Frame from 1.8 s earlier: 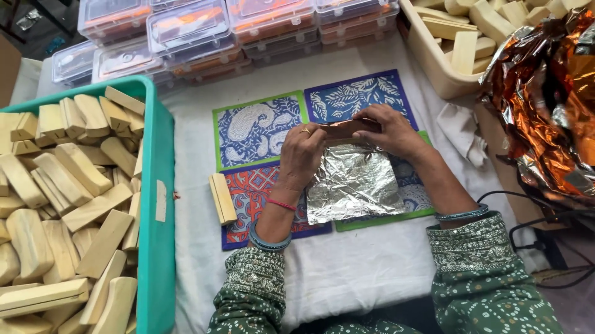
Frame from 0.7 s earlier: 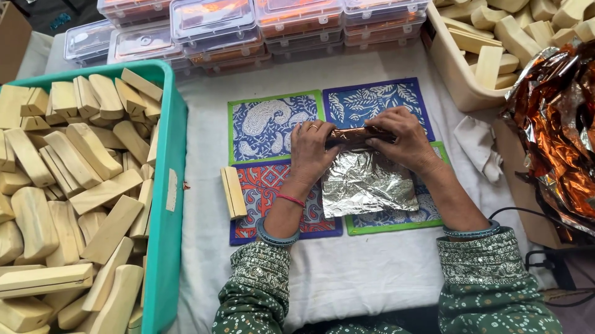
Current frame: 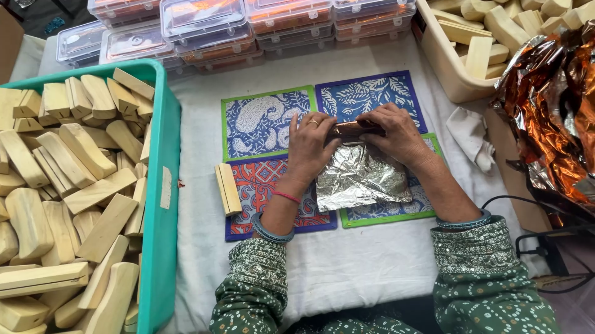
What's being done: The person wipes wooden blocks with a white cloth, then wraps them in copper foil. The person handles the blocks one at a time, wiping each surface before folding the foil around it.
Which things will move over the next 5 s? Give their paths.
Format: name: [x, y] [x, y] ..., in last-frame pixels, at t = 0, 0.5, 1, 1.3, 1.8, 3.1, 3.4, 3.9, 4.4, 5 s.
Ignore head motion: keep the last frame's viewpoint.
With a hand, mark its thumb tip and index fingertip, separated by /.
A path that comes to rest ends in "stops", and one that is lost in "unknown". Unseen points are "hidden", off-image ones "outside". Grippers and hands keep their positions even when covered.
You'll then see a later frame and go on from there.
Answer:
block wrapped in dark copper foil: [353, 131] [354, 135] [353, 138] [355, 138] [348, 137] [341, 145] stops
left hand: [339, 144]/[336, 117] [335, 145]/[334, 123] [332, 149]/[332, 127] [337, 152]/[336, 137] [325, 148]/[330, 131] [366, 189]/[359, 173] [365, 185]/[357, 176] [354, 175]/[350, 167] [327, 147]/[323, 129] [326, 151]/[323, 135]
right hand: [362, 140]/[359, 119] [362, 141]/[362, 127] [362, 146]/[361, 133] [363, 152]/[362, 136] [358, 145]/[355, 125] [357, 143]/[358, 136] [356, 148]/[357, 139] [351, 146]/[349, 122] [353, 149]/[350, 126] [358, 144]/[357, 133]

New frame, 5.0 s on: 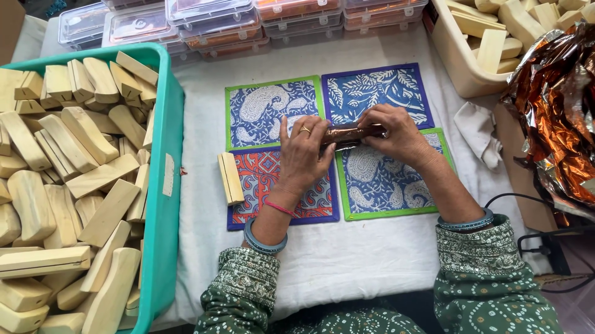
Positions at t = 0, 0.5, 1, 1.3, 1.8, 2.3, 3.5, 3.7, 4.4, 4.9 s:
block wrapped in dark copper foil: [346, 135] [341, 137] [344, 137] [341, 134] [341, 139] [339, 140] [322, 140] [305, 152] [274, 156] [261, 163]
pale slotted wooden block: [231, 178] [231, 178] [231, 178] [231, 178] [231, 178] [231, 178] [231, 178] [231, 178] [229, 169] [218, 148]
left hand: [329, 145]/[327, 128] [331, 147]/[327, 136] [326, 145]/[322, 134] [326, 145]/[322, 137] [329, 152]/[321, 132] [321, 154]/[318, 136] [302, 153]/[300, 142] [286, 161]/[284, 146] [237, 161]/[217, 155] [227, 140]/[193, 113]
right hand: [363, 139]/[362, 127] [356, 137]/[357, 124] [359, 143]/[360, 127] [358, 147]/[358, 131] [357, 147]/[355, 126] [356, 151]/[350, 129] [344, 150]/[340, 133] [327, 166]/[325, 149] [287, 178]/[295, 164] [272, 195]/[273, 171]

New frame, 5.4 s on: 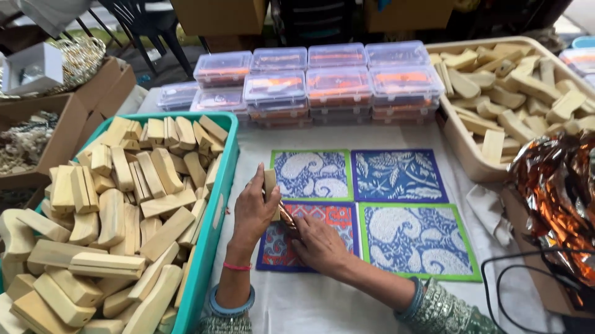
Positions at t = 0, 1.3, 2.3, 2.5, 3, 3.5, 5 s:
block wrapped in dark copper foil: [288, 221] [287, 239] stops
pale slotted wooden block: [271, 190] [341, 204] [377, 199] [377, 197] [375, 197] [367, 198] hidden
copper and silver foil sheet: hidden hidden outside outside outside hidden [357, 177]
left hand: [277, 187]/[259, 163] [332, 205]/[344, 182] [351, 217]/[352, 200] [351, 216]/[352, 199] [352, 217]/[351, 199] [351, 217]/[350, 200] [348, 187]/[345, 182]
right hand: [293, 242]/[295, 218] [368, 209]/[370, 199] [469, 213]/[465, 205] [561, 196]/[565, 188] outside unknown

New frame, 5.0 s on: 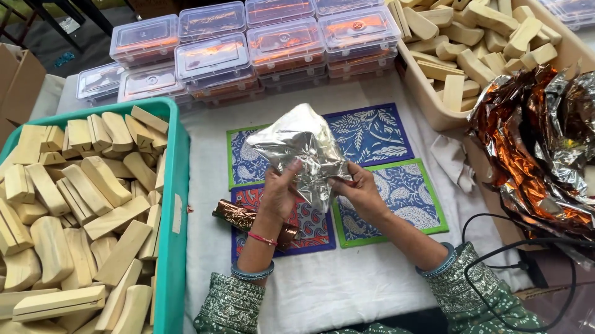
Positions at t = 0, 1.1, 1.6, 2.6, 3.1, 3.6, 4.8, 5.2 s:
pale slotted wooden block: hidden hidden hidden [339, 157] [332, 170] [334, 156] [314, 164] [314, 164]
copper and silver foil sheet: [302, 154] [353, 172] [341, 164] [331, 193] [325, 195] [326, 183] [322, 186] [325, 181]
left hand: [298, 163]/[295, 157] [351, 166]/[357, 167] [335, 155]/[342, 153] [321, 169]/[320, 166] [299, 177]/[290, 157] [349, 207]/[336, 183] stops
right hand: [334, 178]/[332, 169] [381, 139]/[373, 132] [369, 148]/[353, 146] [352, 158]/[355, 148] [341, 176]/[343, 166] [341, 162]/[344, 154] [324, 152]/[315, 141] [331, 141]/[330, 136]

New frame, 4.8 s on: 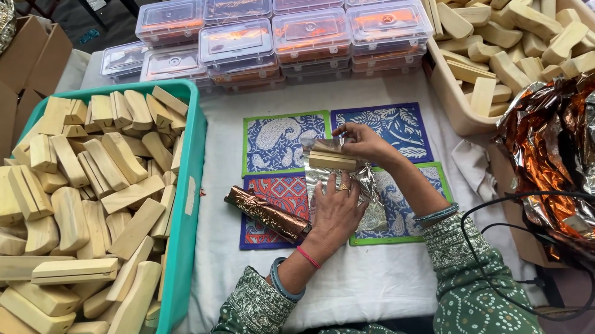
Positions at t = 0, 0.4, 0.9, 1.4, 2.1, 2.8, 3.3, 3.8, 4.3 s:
left hand: [365, 205]/[354, 180] [366, 205]/[354, 179] [365, 204]/[353, 176] [365, 203]/[354, 176] [364, 203]/[353, 176] [357, 196]/[346, 170] [315, 156]/[318, 148] [314, 153]/[316, 154] [318, 154]/[322, 149]
right hand: [344, 150]/[335, 138] [352, 139]/[351, 133] [338, 157]/[333, 147] [339, 157]/[337, 143] [337, 134]/[334, 124] [338, 150]/[338, 146] [342, 154]/[340, 144] [346, 153]/[351, 151] [347, 155]/[351, 151]

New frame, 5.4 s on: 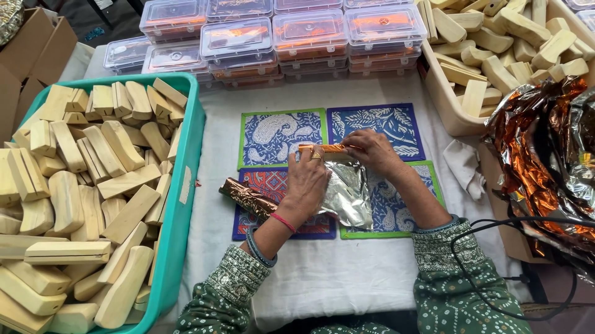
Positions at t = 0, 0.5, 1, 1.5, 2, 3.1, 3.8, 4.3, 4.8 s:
pale slotted wooden block: [332, 154] [331, 153] [328, 152] [324, 151] [326, 147] [326, 156] [325, 157] [323, 162] [325, 165]
copper and silver foil sheet: [342, 186] [341, 186] [340, 186] [341, 183] [339, 177] [330, 177] stops
left hand: [332, 174]/[318, 158] [321, 180]/[319, 166] [323, 177]/[320, 153] [327, 188]/[319, 154] [343, 191]/[328, 165] [353, 199]/[341, 178] [352, 202]/[339, 180] [352, 210]/[341, 185] [353, 211]/[343, 186]
right hand: [345, 152]/[343, 145] [340, 144]/[340, 139] [341, 151]/[341, 146] [340, 153]/[339, 145] [339, 155]/[333, 140] [339, 164]/[335, 148] [338, 164]/[336, 153] [336, 172]/[335, 165] [336, 170]/[336, 155]

